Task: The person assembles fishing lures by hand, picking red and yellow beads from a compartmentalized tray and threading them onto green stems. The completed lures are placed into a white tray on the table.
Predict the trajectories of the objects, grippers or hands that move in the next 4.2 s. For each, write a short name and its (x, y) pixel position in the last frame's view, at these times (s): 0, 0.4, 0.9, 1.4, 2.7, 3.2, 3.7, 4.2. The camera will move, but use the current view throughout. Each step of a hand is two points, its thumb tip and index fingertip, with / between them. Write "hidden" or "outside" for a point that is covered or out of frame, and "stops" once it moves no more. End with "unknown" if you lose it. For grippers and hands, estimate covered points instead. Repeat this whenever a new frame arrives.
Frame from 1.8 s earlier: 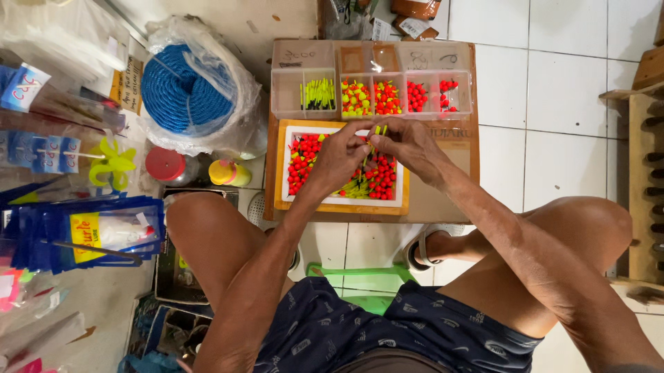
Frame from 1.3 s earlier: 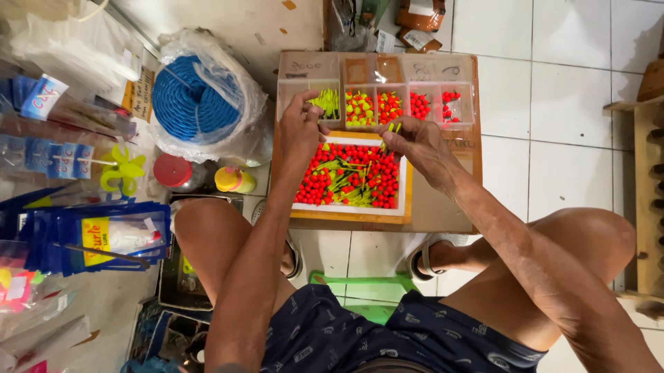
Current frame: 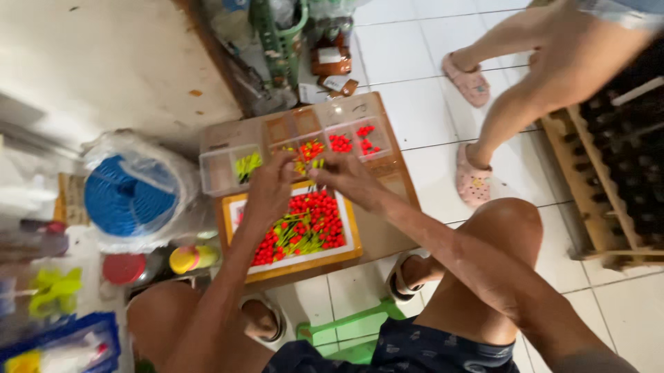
yellow-green stem with black tip: (314, 165) (314, 172) (292, 174) (272, 162) hidden hidden hidden hidden
yellow-green stem with black tip: hidden (321, 171) (305, 175) (311, 165) (310, 169) (305, 176) (235, 154) hidden
left hand: (294, 166)/(300, 155) (313, 191)/(310, 167) (293, 186)/(293, 162) (272, 171)/(274, 156) (253, 158)/(264, 151) (308, 190)/(303, 168) (235, 162)/(230, 144) (239, 164)/(237, 152)
right hand: (314, 174)/(313, 173) (315, 179)/(314, 174) (302, 173)/(300, 168) (312, 163)/(310, 161) (310, 167)/(308, 163) (303, 184)/(305, 180) (307, 173)/(307, 170) (308, 171)/(309, 168)

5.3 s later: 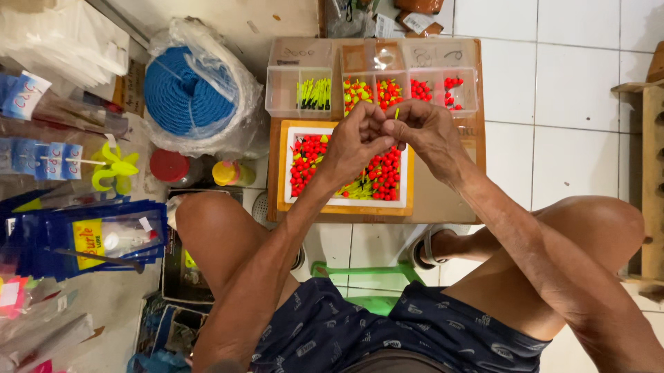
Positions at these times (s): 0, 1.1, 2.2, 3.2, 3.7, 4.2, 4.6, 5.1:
yellow-green stem with black tip: (396, 116) (335, 85) hidden hidden hidden hidden hidden hidden
yellow-green stem with black tip: hidden hidden (388, 145) (387, 130) (383, 123) (406, 158) (403, 170) (398, 153)
yellow-green stem with black tip: hidden hidden (406, 128) (409, 112) (417, 100) (424, 146) (415, 159) (404, 151)
left hand: (395, 139)/(387, 118) (339, 99)/(347, 88) (331, 92)/(337, 79) (391, 141)/(389, 131) (384, 136)/(388, 127) (401, 165)/(406, 160) (399, 179)/(403, 174) (391, 170)/(397, 167)
right hand: (382, 123)/(384, 115) (362, 167)/(360, 163) (389, 133)/(388, 126) (389, 116)/(390, 109) (398, 105)/(399, 95) (412, 147)/(411, 144) (405, 169)/(406, 161) (394, 161)/(395, 155)

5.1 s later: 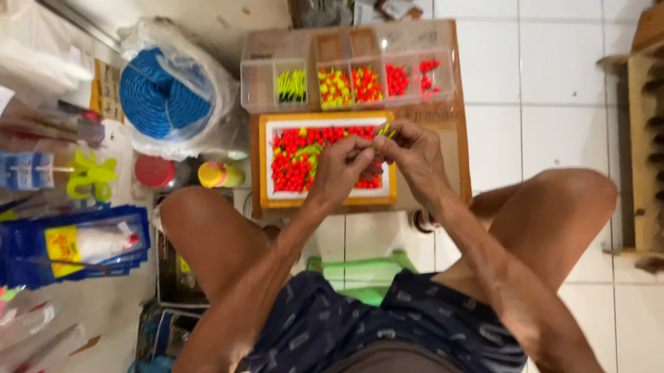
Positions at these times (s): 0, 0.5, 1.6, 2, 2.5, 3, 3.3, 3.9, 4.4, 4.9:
yellow-green stem with black tip: (385, 130) (389, 123) (397, 126) (399, 124) (395, 129) (390, 126) (380, 124) (330, 93) (292, 69) hidden
left hand: (374, 150)/(380, 147) (364, 142)/(370, 139) (320, 104)/(321, 97) (292, 90)/(289, 76) (280, 87)/(287, 64) (382, 144)/(384, 129) (378, 141)/(378, 122) (329, 107)/(332, 87) (281, 82)/(285, 63) (335, 109)/(348, 93)
right hand: (375, 140)/(377, 135) (379, 130)/(378, 122) (395, 121)/(394, 116) (397, 121)/(394, 118) (392, 126)/(390, 125) (383, 130)/(383, 123) (383, 128)/(384, 119) (395, 118)/(396, 106) stops

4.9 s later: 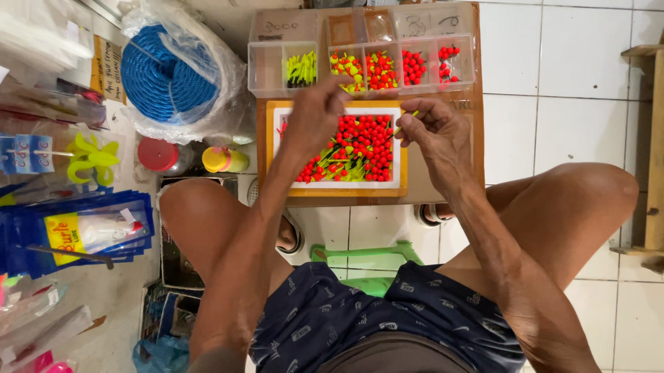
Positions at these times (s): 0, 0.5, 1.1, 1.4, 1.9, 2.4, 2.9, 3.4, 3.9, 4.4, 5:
yellow-green stem with black tip: (408, 121) (398, 121) (299, 55) hidden hidden hidden hidden hidden hidden hidden hidden
yellow-green stem with black tip: hidden hidden hidden hidden hidden (351, 138) (379, 122) (339, 88) (303, 58) hidden hidden
left hand: (342, 103)/(356, 86) (390, 138)/(393, 123) (297, 70)/(297, 53) (291, 73)/(301, 46) (322, 70)/(312, 59) (319, 82)/(332, 72) (368, 139)/(385, 111) (341, 113)/(354, 82) (300, 71)/(295, 39) (314, 84)/(326, 77) (324, 104)/(337, 99)
right hand: (404, 116)/(405, 106) (392, 122)/(402, 108) (404, 116)/(402, 111) (407, 115)/(406, 112) (363, 153)/(361, 143) (354, 143)/(354, 139) (377, 125)/(378, 124) (387, 118)/(380, 115) (394, 116)/(385, 117) (380, 138)/(377, 133) (372, 141)/(374, 138)

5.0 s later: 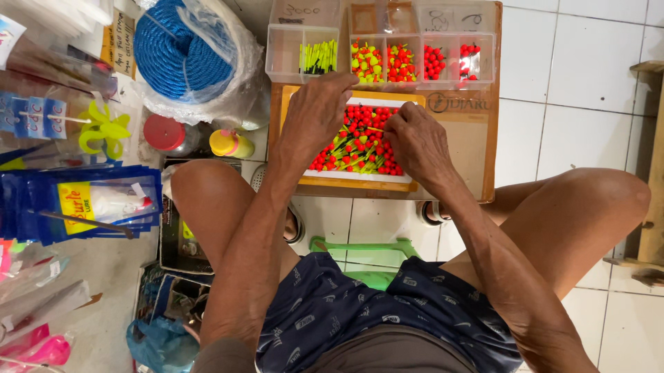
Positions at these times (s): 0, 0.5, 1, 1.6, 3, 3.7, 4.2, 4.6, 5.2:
red bead lure: hidden hidden hidden (401, 133) (398, 115) hidden hidden hidden hidden
left hand: (346, 91)/(359, 87) (377, 122)/(379, 129) (326, 49)/(335, 29) (331, 78)/(338, 89) (385, 126)/(402, 104) (357, 93)/(367, 82) (355, 93)/(370, 85) (350, 94)/(367, 87) (357, 103)/(373, 95)
right hand: (387, 134)/(390, 130) (397, 123)/(396, 121) (411, 113)/(412, 106) (401, 139)/(400, 131) (412, 107)/(401, 105) (421, 68)/(417, 61) (420, 106)/(417, 95) (400, 125)/(395, 115) (387, 137)/(388, 126)

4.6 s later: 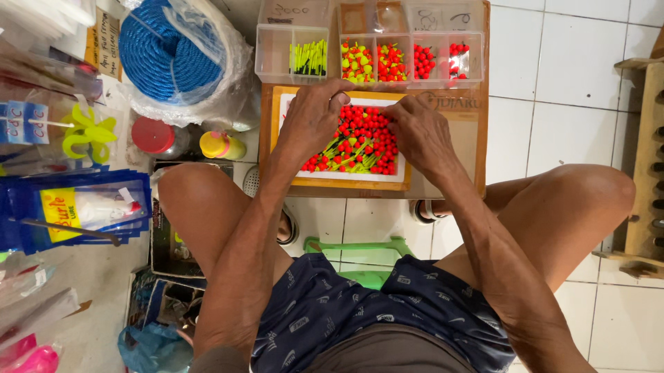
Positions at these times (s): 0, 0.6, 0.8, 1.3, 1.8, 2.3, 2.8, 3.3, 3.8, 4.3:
red bead lure: hidden hidden hidden (385, 116) (388, 124) (389, 115) (394, 110) (463, 75) hidden hidden
red bead lure: hidden hidden hidden hidden (384, 107) (375, 108) (376, 107) (377, 104) (391, 115) (393, 117)
left hand: (340, 94)/(358, 87) (348, 103)/(363, 96) (348, 104)/(364, 96) (358, 113)/(373, 100) (384, 110)/(396, 107) (373, 109)/(386, 105) (375, 109)/(388, 103) (375, 109)/(387, 104) (386, 114)/(396, 119) (359, 88)/(379, 97)
right hand: (391, 125)/(386, 115) (379, 137)/(379, 126) (381, 136)/(381, 127) (385, 121)/(379, 116) (393, 112)/(383, 121) (394, 112)/(380, 105) (400, 106)/(386, 101) (489, 67)/(480, 53) (387, 117)/(382, 104) (394, 123)/(389, 108)

